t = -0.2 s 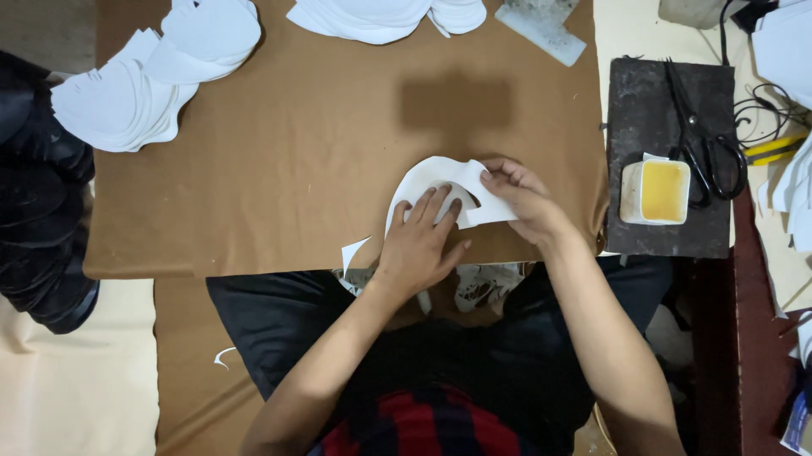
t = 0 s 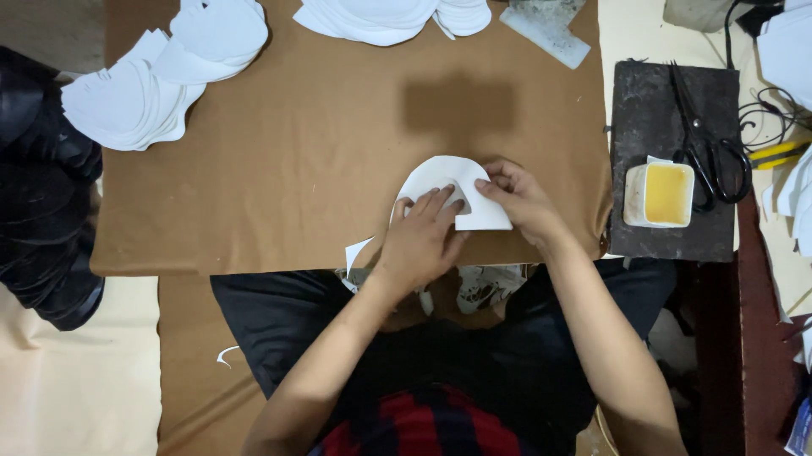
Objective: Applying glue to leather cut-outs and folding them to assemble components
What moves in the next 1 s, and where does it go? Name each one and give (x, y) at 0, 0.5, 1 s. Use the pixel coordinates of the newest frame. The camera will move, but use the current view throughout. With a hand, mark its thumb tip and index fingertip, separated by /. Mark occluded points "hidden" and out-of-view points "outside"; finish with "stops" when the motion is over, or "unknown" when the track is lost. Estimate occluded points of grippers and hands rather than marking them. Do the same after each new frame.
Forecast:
left hand: (468, 235)/(462, 203) (434, 208)/(449, 175) (440, 213)/(458, 180)
right hand: (474, 185)/(478, 175) (479, 194)/(486, 178) (495, 197)/(503, 192)

